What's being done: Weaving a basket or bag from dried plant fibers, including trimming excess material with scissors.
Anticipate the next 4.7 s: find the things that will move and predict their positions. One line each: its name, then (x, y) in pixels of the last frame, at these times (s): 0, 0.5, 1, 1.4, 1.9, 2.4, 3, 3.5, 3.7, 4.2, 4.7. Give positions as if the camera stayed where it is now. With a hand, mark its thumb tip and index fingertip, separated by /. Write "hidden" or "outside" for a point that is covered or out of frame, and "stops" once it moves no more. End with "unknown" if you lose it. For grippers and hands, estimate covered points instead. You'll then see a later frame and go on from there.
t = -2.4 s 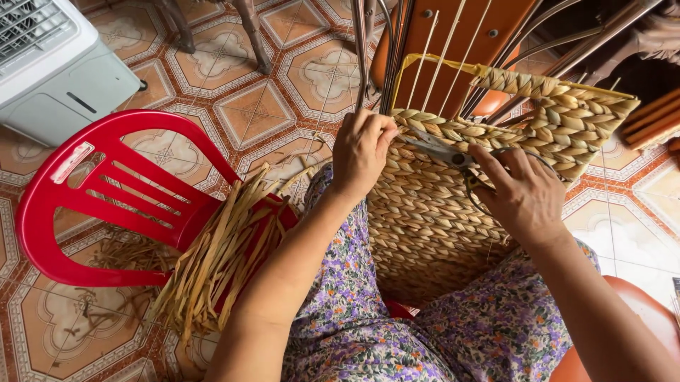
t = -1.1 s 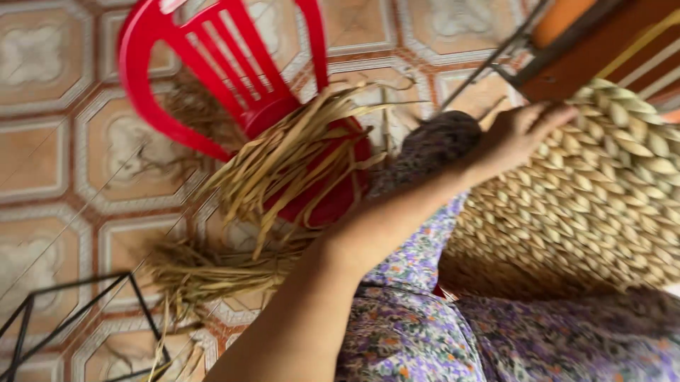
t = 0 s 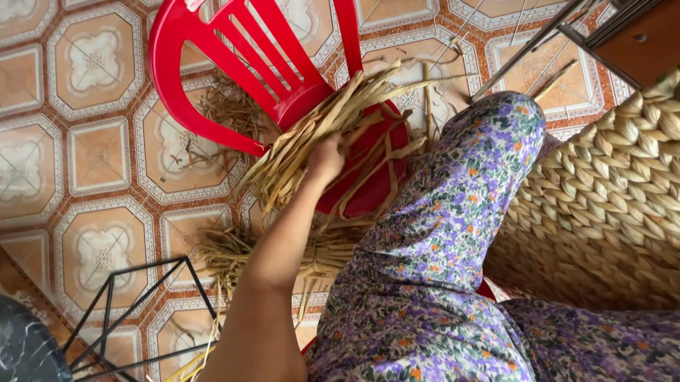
woven fiber basket panel: (600, 207) (600, 207) (600, 207) (600, 207) (600, 207) (600, 207) (600, 207) (600, 207) (600, 207) (600, 207) (641, 249)
dried fiber strand: hidden (389, 147) (381, 73) (672, 283) outside outside (654, 343) outside outside outside outside
left hand: (337, 147)/(342, 138) (381, 145)/(381, 135) (380, 73)/(384, 85) (654, 284)/(633, 280) outside outside outside outside outside outside outside

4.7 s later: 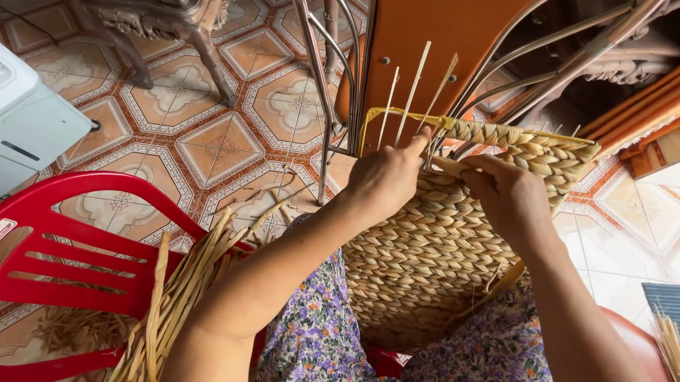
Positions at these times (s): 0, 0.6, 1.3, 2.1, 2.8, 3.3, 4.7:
woven fiber basket panel: (446, 233) (442, 231) (443, 232) (435, 229) (442, 231) (442, 231) (419, 239)
dried fiber strand: (452, 167) (445, 158) (517, 192) (419, 167) (444, 174) (443, 175) (355, 180)
left hand: (417, 160)/(421, 138) (425, 153)/(421, 152) (422, 164)/(418, 173) (367, 173)/(358, 172) (361, 173)/(358, 169) (352, 176)/(349, 175) (378, 186)/(390, 162)
right hand: (469, 175)/(468, 162) (464, 156)/(465, 154) (440, 152)/(452, 164) (448, 174)/(446, 161) (549, 223)/(527, 211) (605, 278)/(597, 263) (408, 177)/(405, 161)

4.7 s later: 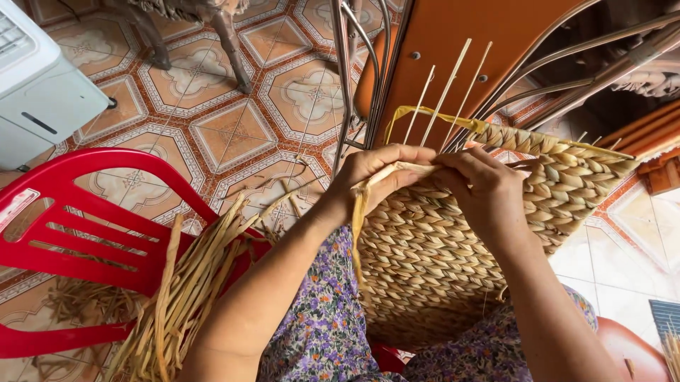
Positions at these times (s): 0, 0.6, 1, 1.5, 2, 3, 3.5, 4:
woven fiber basket panel: (452, 233) (448, 234) (444, 230) (446, 227) (438, 236) (429, 234) (435, 231) (438, 230)
dried fiber strand: (388, 170) (468, 166) (376, 149) (421, 165) (409, 163) (416, 173) (426, 172) (433, 171)
dried fiber strand: hidden hidden hidden hidden hidden hidden (238, 216) (220, 228)
left hand: (413, 176)/(427, 153) (444, 184)/(440, 182) (392, 154)/(358, 101) (389, 166)/(394, 156) (401, 156)/(397, 150) (413, 152)/(393, 152) (234, 222)/(232, 224) (213, 254)/(215, 253)
right hand: (441, 171)/(440, 154) (455, 155)/(451, 149) (438, 155)/(432, 152) (458, 148)/(461, 143) (415, 168)/(418, 146) (436, 151)/(436, 145) unknown

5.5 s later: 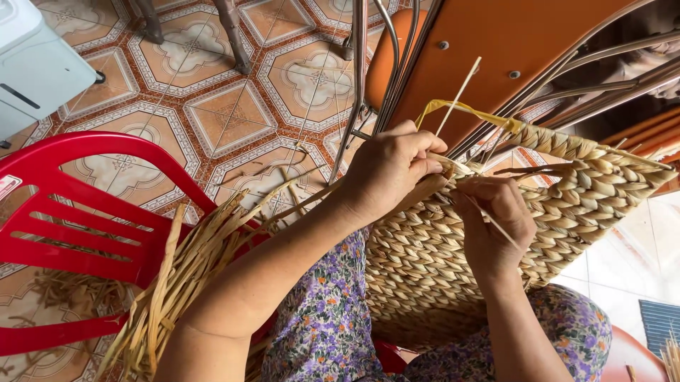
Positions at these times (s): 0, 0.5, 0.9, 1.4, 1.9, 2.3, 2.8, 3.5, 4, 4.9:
woven fiber basket panel: (462, 239) (468, 238) (461, 233) (460, 231) (463, 229) (466, 230) (467, 228) (465, 232) (471, 230) (458, 222)
dried fiber strand: (425, 188) (431, 201) (417, 163) (410, 164) (384, 79) (391, 149) (423, 161) (406, 165) (394, 159) (388, 167)
dried fiber strand: (329, 191) (329, 196) (390, 155) (308, 176) (304, 201) (361, 201) (321, 171) (374, 115) (387, 83) (391, 196)
left hand: (442, 167)/(440, 151) (428, 197)/(423, 160) (418, 163)/(397, 163) (432, 145)/(427, 144) (415, 174)/(369, 71) (346, 146)/(349, 144) (397, 155)/(402, 145) (398, 169)/(391, 158) (402, 125)/(423, 122) (394, 123)/(398, 126)
right hand: (459, 190)/(465, 191) (455, 141)/(457, 136) (460, 159)/(455, 149) (441, 148)/(440, 139) (432, 144)/(430, 138) (432, 145)/(438, 140) (436, 145)/(441, 135) (424, 140)/(436, 133) (427, 167)/(424, 123) (466, 188)/(453, 173)

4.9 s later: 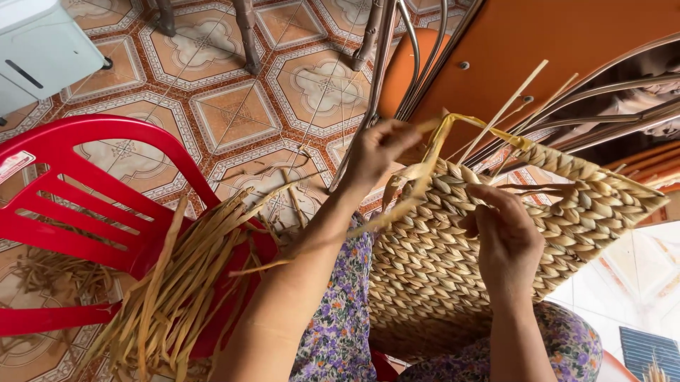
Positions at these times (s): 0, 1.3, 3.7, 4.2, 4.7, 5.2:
woven fiber basket panel: (467, 239) (459, 232) hidden hidden (441, 236) (437, 238)
dried fiber strand: (404, 178) (405, 163) hidden hidden (381, 201) (395, 235)
dried fiber strand: (404, 207) (366, 131) hidden hidden (381, 96) (396, 130)
dried fiber strand: hidden hidden (228, 240) (213, 222) (269, 162) (389, 161)
left hand: (415, 137)/(417, 139) (410, 172)/(408, 159) (229, 239)/(230, 235) (218, 224)/(222, 224) (254, 175)/(259, 167) (389, 160)/(391, 148)
right hand: (482, 206)/(472, 191) (394, 137)/(405, 135) unknown

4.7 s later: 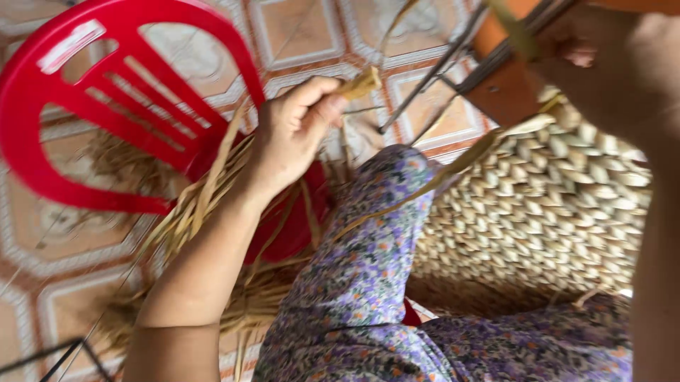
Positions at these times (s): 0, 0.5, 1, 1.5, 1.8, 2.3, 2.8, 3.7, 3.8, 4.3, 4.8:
woven fiber basket panel: (531, 212) (526, 213) (531, 208) (532, 206) (528, 201) (545, 204) (554, 204) (580, 222) (585, 227) (577, 227) (558, 212)
dried fiber strand: (467, 159) (474, 200) (492, 194) (475, 128) (494, 102) (497, 90) (517, 92) (570, 103) (575, 107) (607, 121) (569, 187)
dried fiber strand: (510, 27) (529, 71) (538, 87) (522, 64) (505, 54) (470, 69) (465, 70) (502, 88) (503, 89) (511, 88) (462, 103)
dried fiber strand: (356, 87) (500, 112) (403, 113) (457, 77) (455, 71) (444, 80) (483, 75) (467, 92) (465, 93) (470, 92) (653, 161)
left hand: (337, 99)/(342, 92) (508, 108)/(512, 94) (532, 103)/(515, 98) (501, 195)/(476, 188) (511, 114)/(512, 97) (512, 96)/(513, 93) (530, 91)/(532, 82) (529, 112)/(555, 112) (530, 116)/(557, 109) (542, 99)/(559, 115) (526, 115)/(553, 76)
right hand: (597, 43)/(598, 33) (531, 140)/(534, 130) (556, 144)/(553, 130) (527, 101)/(546, 92) (534, 94)/(554, 77) (517, 67)/(531, 61) (531, 72)/(526, 55) (572, 110)/(604, 100) (579, 118)/(607, 108) (585, 134)/(633, 125) (586, 229)/(590, 224)

